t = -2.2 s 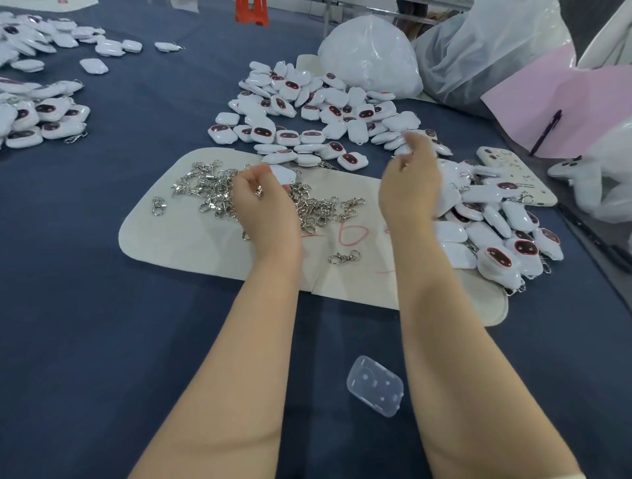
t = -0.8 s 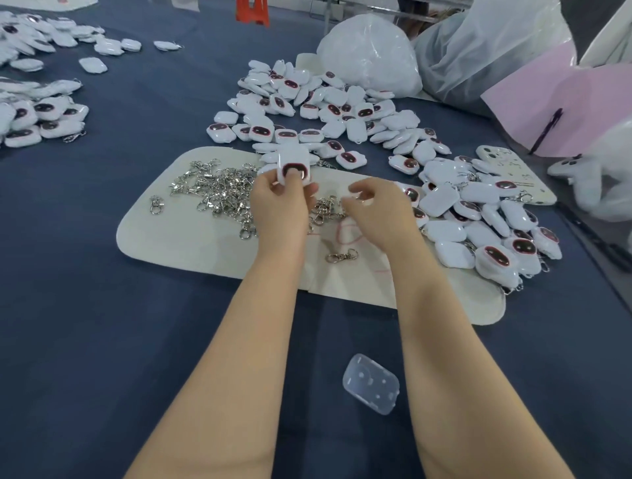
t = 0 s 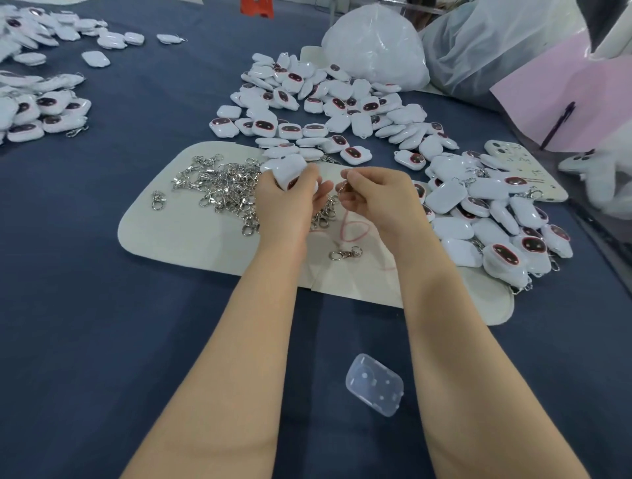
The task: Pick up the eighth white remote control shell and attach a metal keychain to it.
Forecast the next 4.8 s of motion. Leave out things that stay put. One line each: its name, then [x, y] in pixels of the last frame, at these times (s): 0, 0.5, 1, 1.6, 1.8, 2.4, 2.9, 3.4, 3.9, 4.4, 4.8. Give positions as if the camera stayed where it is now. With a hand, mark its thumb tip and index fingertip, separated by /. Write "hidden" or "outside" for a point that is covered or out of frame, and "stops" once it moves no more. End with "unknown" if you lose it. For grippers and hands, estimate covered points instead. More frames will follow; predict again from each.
white remote shell with dark red button panel: [290, 172] [314, 181] [305, 180] [304, 180] [310, 181] [315, 183] [311, 182] [307, 179] stops
metal keychain clasp: [342, 187] [343, 181] [331, 178] [330, 181] [333, 177] [335, 176] [334, 177] [329, 174] [328, 178] [329, 180] [332, 181]
left hand: [314, 169]/[307, 167] [336, 173]/[339, 170] [319, 170]/[326, 173] [320, 167]/[325, 168] [321, 171]/[328, 171] [327, 173]/[333, 173] [324, 173]/[331, 172] [318, 165]/[322, 169] [315, 170]/[319, 177] [319, 173]/[323, 179] [324, 174]/[330, 187]
right hand: [349, 175]/[340, 177] [348, 171]/[336, 164] [350, 170]/[346, 161] [331, 179]/[330, 182] [339, 169]/[337, 162] [340, 170]/[341, 167] [342, 174]/[336, 165] [335, 172]/[330, 166] [333, 176]/[331, 170] [333, 179]/[333, 174] [336, 180]/[339, 176]

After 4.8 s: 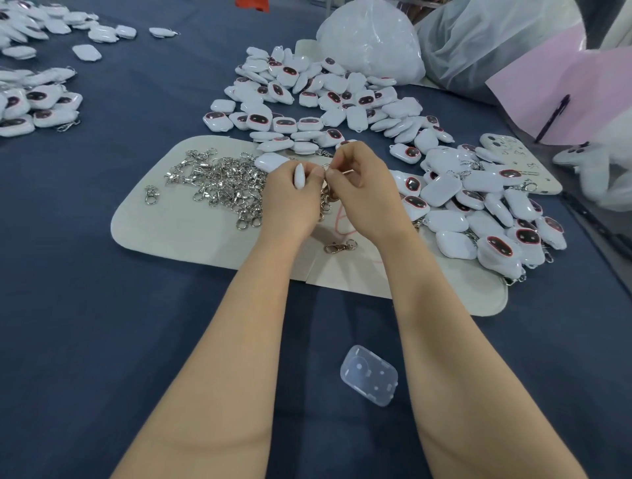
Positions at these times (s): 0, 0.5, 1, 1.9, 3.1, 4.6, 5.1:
white remote shell with dark red button panel: [299, 176] [301, 173] [311, 173] [319, 177] [313, 177] [310, 176] [316, 174]
metal keychain clasp: [326, 174] [343, 174] [343, 175] [342, 178] [336, 183] [336, 180] [342, 176]
left hand: [318, 168]/[324, 180] [319, 139]/[306, 166] [310, 165]/[302, 163] [326, 165]/[326, 158] [319, 167]/[322, 160] [328, 178]/[332, 179] [333, 179]/[335, 178]
right hand: [330, 173]/[333, 169] [346, 161]/[351, 157] [346, 163]/[349, 160] [344, 164]/[344, 159] [342, 171]/[338, 169] [341, 169]/[341, 166] [348, 162]/[349, 156]

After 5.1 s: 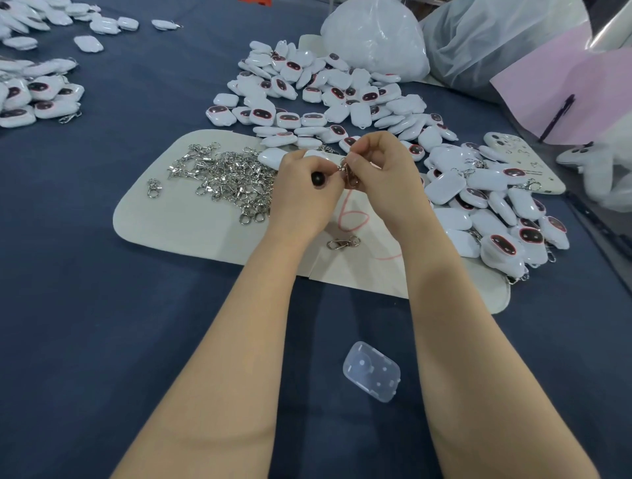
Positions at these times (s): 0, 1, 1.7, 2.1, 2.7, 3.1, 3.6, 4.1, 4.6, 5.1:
white remote shell with dark red button panel: [320, 170] [318, 169] [311, 170] [309, 168] [308, 166] [309, 167] [301, 169] [302, 170] [300, 175] [305, 179]
metal keychain clasp: [346, 172] [346, 170] [335, 170] [333, 173] [331, 171] [333, 171] [325, 168] [322, 168] [323, 170] [327, 179]
left hand: [337, 175]/[339, 174] [335, 171]/[340, 169] [330, 164]/[332, 172] [323, 163]/[327, 167] [321, 167]/[320, 168] [322, 166]/[324, 169] [314, 159]/[322, 166] [310, 165]/[313, 170] [316, 163]/[321, 171] [316, 168]/[326, 173]
right hand: [352, 158]/[353, 151] [353, 157]/[350, 150] [340, 160]/[340, 156] [336, 162]/[332, 164] [336, 164]/[328, 162] [338, 163]/[331, 163] [332, 163]/[329, 154] [328, 165]/[323, 163] [324, 171]/[325, 164] [329, 173]/[330, 172]

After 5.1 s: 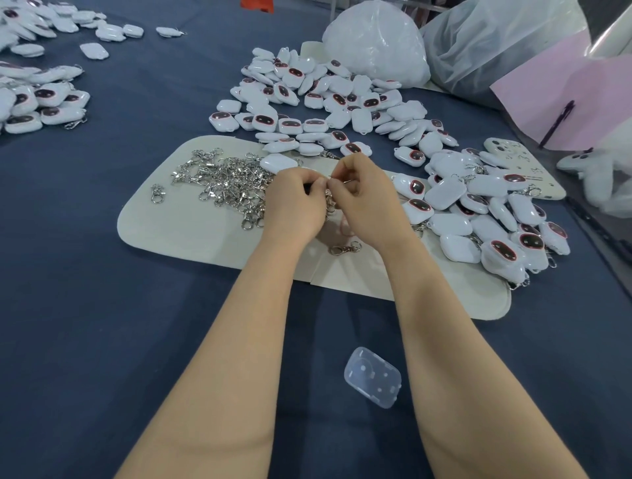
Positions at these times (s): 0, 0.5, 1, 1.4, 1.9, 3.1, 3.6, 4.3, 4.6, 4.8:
white remote shell with dark red button panel: [307, 185] [312, 181] [305, 175] [304, 177] [304, 180] [316, 179] [314, 182] [318, 185] [320, 176] [324, 179]
metal keychain clasp: [329, 185] [333, 183] [329, 175] [326, 172] [325, 174] [338, 176] [335, 178] [333, 188] [335, 170] [339, 165]
left hand: [318, 174]/[328, 179] [323, 174]/[326, 183] [315, 164]/[323, 174] [311, 165]/[318, 171] [317, 167]/[327, 177] [327, 175]/[328, 157] [322, 180]/[321, 159] [325, 184]/[326, 164] [314, 170]/[317, 158] [317, 175]/[323, 161]
right hand: [331, 180]/[332, 179] [337, 179]/[335, 175] [327, 176]/[333, 167] [330, 174]/[331, 168] [330, 176]/[329, 173] [344, 173]/[343, 176] [342, 177]/[340, 181] [339, 187]/[336, 190] [335, 177]/[333, 165] [341, 168]/[337, 162]

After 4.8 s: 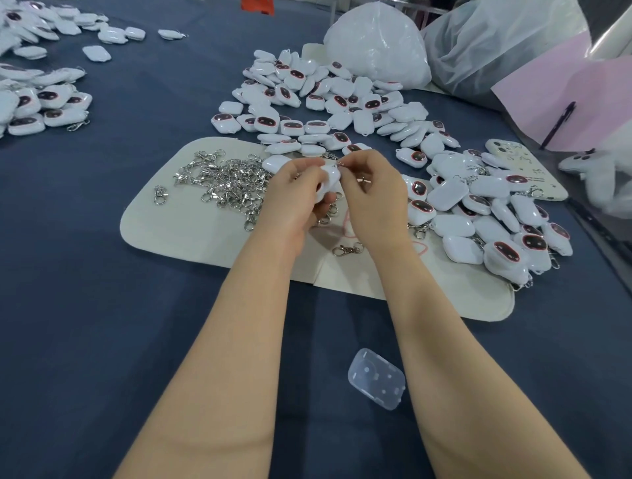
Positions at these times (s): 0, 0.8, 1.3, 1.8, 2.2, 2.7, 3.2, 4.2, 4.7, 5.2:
white remote shell with dark red button panel: [326, 181] [313, 174] [326, 176] [316, 174] [319, 167] [325, 175] [316, 173] [323, 172] [317, 169] [325, 165]
left hand: [319, 176]/[325, 162] [317, 166]/[311, 157] [327, 170]/[325, 174] [319, 170]/[318, 159] [322, 162]/[321, 145] [319, 169]/[321, 167] [319, 168]/[313, 157] [319, 165]/[319, 169] [319, 162]/[318, 147] [312, 156]/[304, 127]
right hand: [343, 170]/[339, 164] [343, 175]/[335, 168] [349, 164]/[347, 153] [354, 169]/[341, 165] [345, 173]/[336, 160] [342, 169]/[342, 162] [352, 162]/[344, 160] [347, 163]/[342, 159] [355, 165]/[346, 167] [329, 169]/[331, 157]

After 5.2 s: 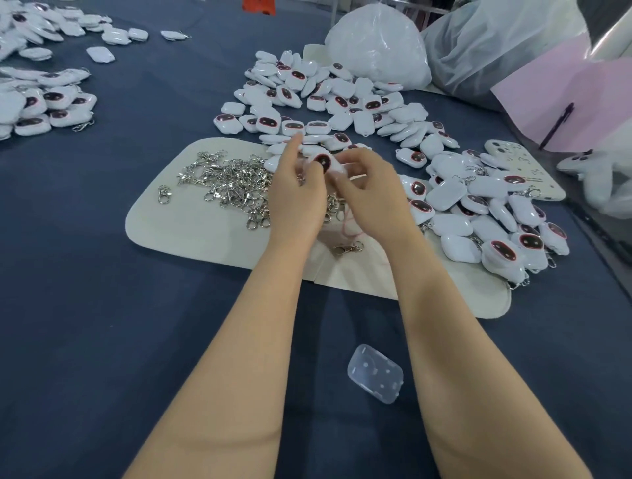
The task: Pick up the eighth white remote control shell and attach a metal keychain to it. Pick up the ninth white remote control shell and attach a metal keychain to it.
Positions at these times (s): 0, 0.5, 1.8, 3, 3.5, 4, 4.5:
white remote shell with dark red button panel: [325, 165] [457, 180] stops
metal keychain clasp: [347, 176] hidden [441, 203] stops
white remote shell with dark red button panel: [278, 165] [278, 165] [303, 168] [300, 173] [303, 173] [311, 176] [319, 182]
metal keychain clasp: hidden hidden hidden [351, 198] [327, 173] [339, 175] [344, 185]
left hand: [313, 156]/[305, 128] [240, 167]/[241, 157] [305, 166]/[306, 160] [320, 168]/[318, 164] [325, 173]/[326, 164] [330, 177]/[332, 170] [336, 182]/[335, 177]
right hand: [330, 169]/[331, 157] [313, 156]/[322, 136] [337, 173]/[326, 176] [351, 192]/[354, 193] [332, 168]/[324, 165] [344, 171]/[345, 167] [360, 173]/[351, 172]

